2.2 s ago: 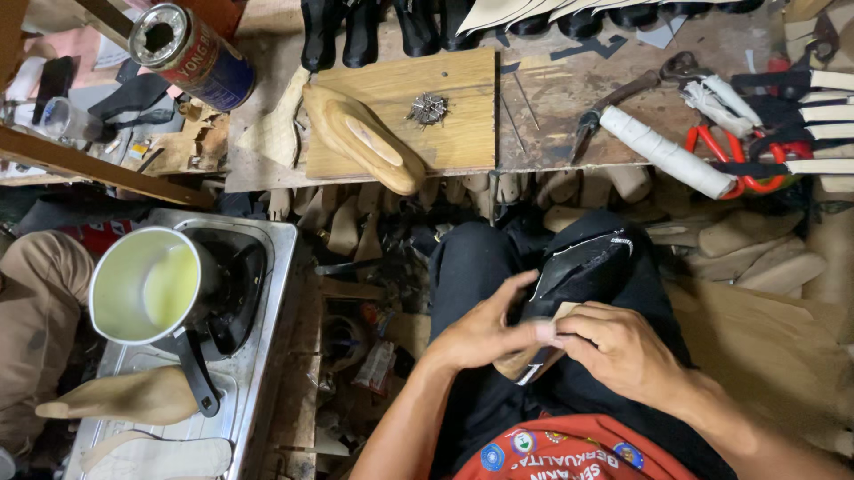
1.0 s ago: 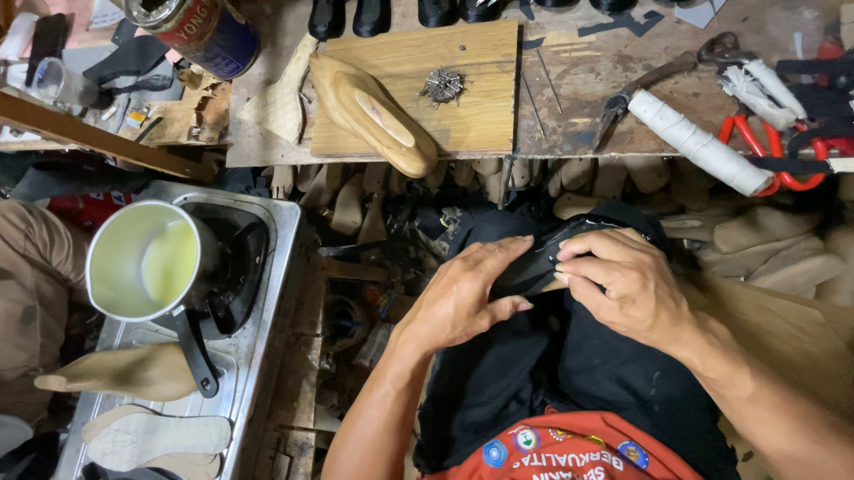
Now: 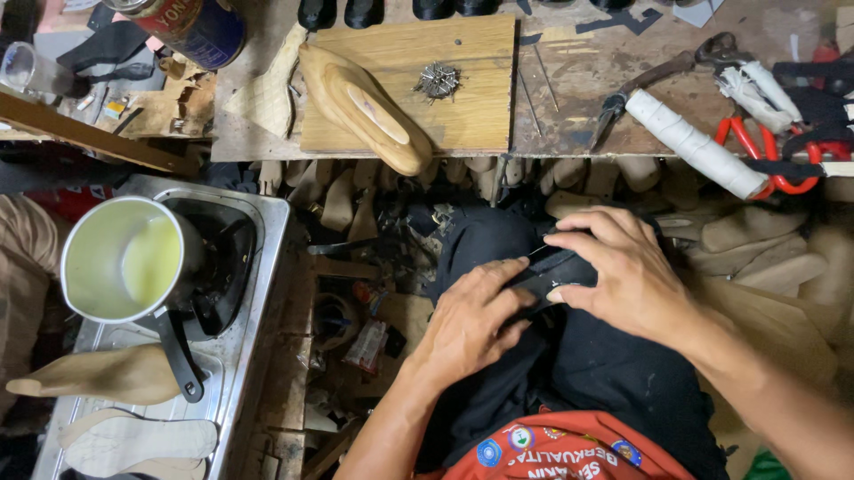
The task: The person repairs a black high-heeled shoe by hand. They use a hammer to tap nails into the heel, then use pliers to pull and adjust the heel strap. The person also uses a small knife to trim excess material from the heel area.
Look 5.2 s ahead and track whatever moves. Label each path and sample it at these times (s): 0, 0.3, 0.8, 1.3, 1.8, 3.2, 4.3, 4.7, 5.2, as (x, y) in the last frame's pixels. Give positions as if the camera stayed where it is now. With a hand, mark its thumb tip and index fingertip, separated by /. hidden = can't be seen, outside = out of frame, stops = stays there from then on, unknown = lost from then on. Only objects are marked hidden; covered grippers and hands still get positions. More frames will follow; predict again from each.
black slingback shoe with rhinestone trim: (554, 273) (555, 271) (572, 263) (573, 262) (573, 264) (561, 271) (583, 245) (484, 237) (575, 245)
wooden shoe last: (546, 292) (548, 292) (550, 291) (553, 293) hidden (551, 296) (460, 280) (494, 293) (533, 287)
hammer with white wrapped handle: (669, 129) (669, 129) (661, 119) (647, 354) (617, 353) (724, 320) (647, 113) (655, 117) (655, 117)
left hand: (520, 330)/(526, 300) (518, 331)/(549, 303) (517, 318)/(543, 292) (515, 316)/(543, 293) (521, 317)/(520, 274) (518, 327)/(494, 269) (554, 296)/(572, 218) (452, 243)/(522, 236) (556, 302)/(542, 219)
right hand: (560, 295)/(555, 240) (557, 293)/(557, 250) (665, 143)/(680, 104) (626, 373)/(628, 353) (601, 359)/(609, 332) (694, 347)/(716, 298) (650, 143)/(646, 99) (670, 166)/(686, 143) (744, 97)/(769, 100)

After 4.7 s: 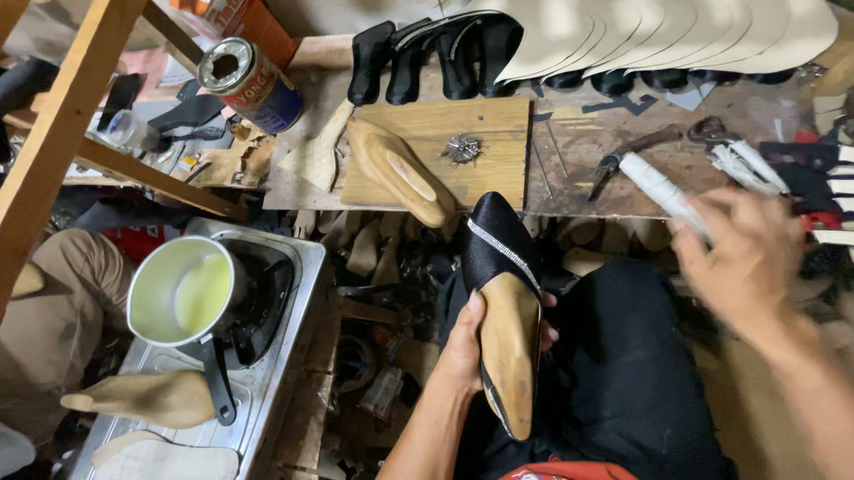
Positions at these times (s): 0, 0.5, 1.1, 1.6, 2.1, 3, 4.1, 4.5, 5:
black slingback shoe with rhinestone trim: (500, 287) (587, 298) (568, 329) (607, 353) (582, 339) (603, 329) (596, 330) (595, 328) (497, 289)
wooden shoe last: (510, 340) (547, 337) (528, 308) (562, 349) (528, 323) (490, 332) (491, 336) (489, 334) (525, 343)
pincers with white wrapped handles: (737, 156) (737, 146) (630, 357) (632, 402) (601, 262) (552, 124) (652, 141) stops
left hand: (471, 290)/(537, 288) (569, 352)/(555, 272) (521, 363)/(503, 300) (551, 395)/(583, 368) (516, 387)/(516, 331) (579, 354)/(593, 298) (569, 344)/(592, 297) (574, 351)/(593, 296) (467, 289)/(513, 283)
right hand: (677, 229)/(690, 209) (746, 169)/(770, 173) (645, 390)/(623, 364) (650, 439)/(627, 414) (623, 278)/(613, 266) (580, 140)/(555, 121) (578, 171)/(573, 159) (512, 119)/(510, 103) (612, 329)/(603, 313)

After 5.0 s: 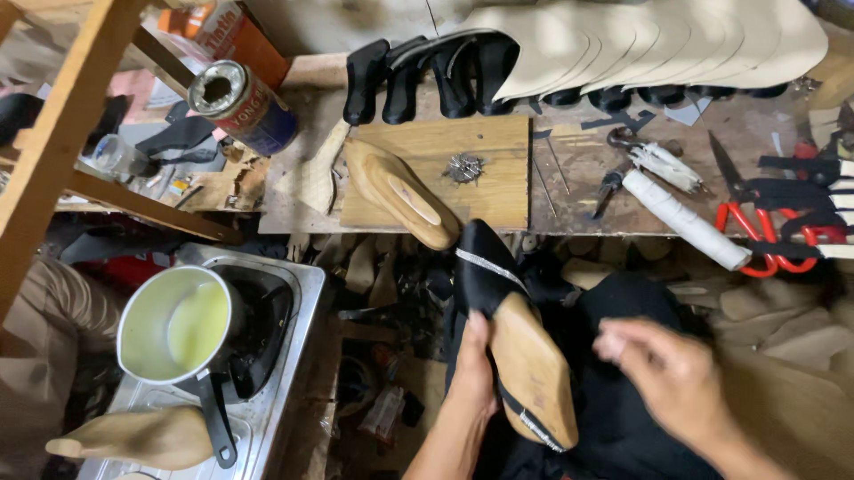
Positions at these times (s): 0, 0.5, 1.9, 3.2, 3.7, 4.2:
black slingback shoe with rhinestone trim: (500, 307) (520, 319) (514, 328) (433, 326) (516, 337) (508, 331)
wooden shoe last: (530, 360) (561, 345) (571, 389) (567, 423) (596, 472) (596, 472)
small grey rectangular piece: hidden hidden hidden (445, 311) (526, 334) (510, 317)
left hand: (471, 309)/(515, 299) (484, 288)/(537, 289) (443, 308)/(518, 284) (337, 314)/(411, 260) (414, 303)/(513, 259) (438, 308)/(523, 278)
right hand: (619, 344)/(608, 328) (598, 420)/(611, 396) (559, 444)/(592, 365) (592, 464)/(585, 387) (625, 442)/(613, 385) (611, 430)/(618, 379)

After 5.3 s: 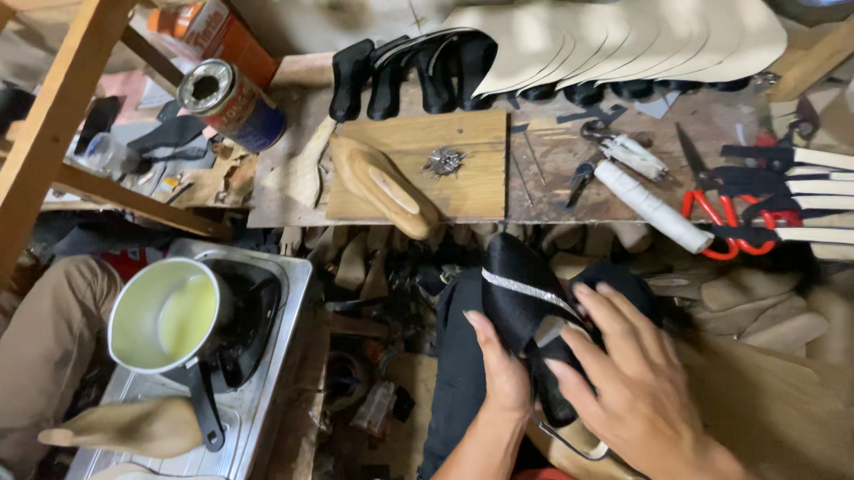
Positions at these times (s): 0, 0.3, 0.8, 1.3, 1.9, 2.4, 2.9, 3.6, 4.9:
black slingback shoe with rhinestone trim: (531, 327) (508, 323) (475, 333) (491, 302) (639, 110) outside outside outside outside
small grey rectangular piece: (550, 331) (531, 324) (541, 184) (557, 186) stops
left hand: (466, 314)/(532, 286) (454, 316)/(520, 286) (408, 309)/(499, 281) (408, 273)/(483, 234) (445, 247)/(475, 219) (493, 258)/(499, 243) (496, 264)/(504, 252) (503, 254)/(509, 239) (500, 252)/(505, 242)
right hand: (565, 368)/(576, 338) (544, 354)/(550, 330) (564, 200)/(562, 201) (567, 378)/(553, 373) (712, 217)/(694, 219) outside unknown

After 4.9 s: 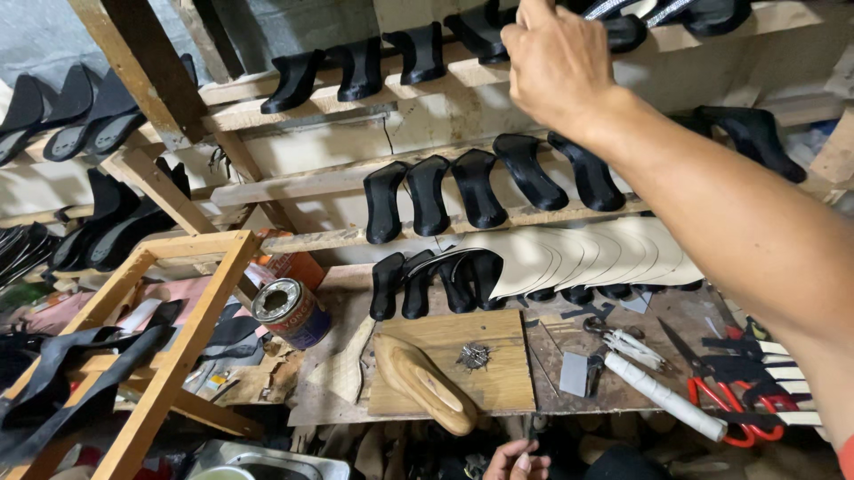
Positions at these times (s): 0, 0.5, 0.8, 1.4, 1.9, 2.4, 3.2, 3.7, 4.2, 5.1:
wooden shoe last: outside outside outside outside outside outside outside outside outside (526, 386)
black slingback shoe with rhinestone trim: hidden hidden hidden (837, 14) (802, 24) (810, 141) (536, 478) (524, 462) (546, 477) outside
black shoe sole: (531, 19) (482, 31) (482, 31) (482, 31) (482, 31) hidden hidden hidden hidden hidden
left hand: (526, 438)/(529, 426) (527, 442)/(530, 427) (526, 442)/(529, 427) (521, 442)/(525, 427) (521, 443)/(525, 429) (515, 450)/(524, 436) (459, 436)/(521, 408) (447, 427)/(502, 399) (481, 434)/(537, 416) (401, 478)/(458, 441)
right hand: (524, 45)/(521, 49) (728, 11)/(718, 44) (717, 17)/(705, 32) outside/(800, 1) outside/(812, 1) (787, 247)/(806, 217) outside outside outside (544, 419)/(543, 369)

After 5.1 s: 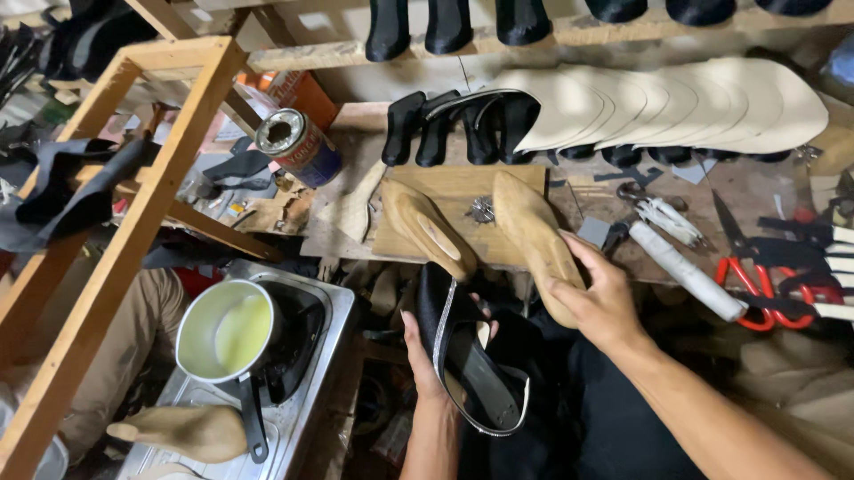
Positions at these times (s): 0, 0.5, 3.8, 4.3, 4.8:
wooden shoe last: (536, 247) (532, 209) hidden hidden hidden
black slingback shoe with rhinestone trim: (467, 349) (468, 337) (367, 237) stops
left hand: (401, 312)/(461, 289) (402, 303)/(462, 283) outside outside (525, 99)/(531, 78)
right hand: (550, 280)/(561, 232) (542, 245)/(556, 205) unknown

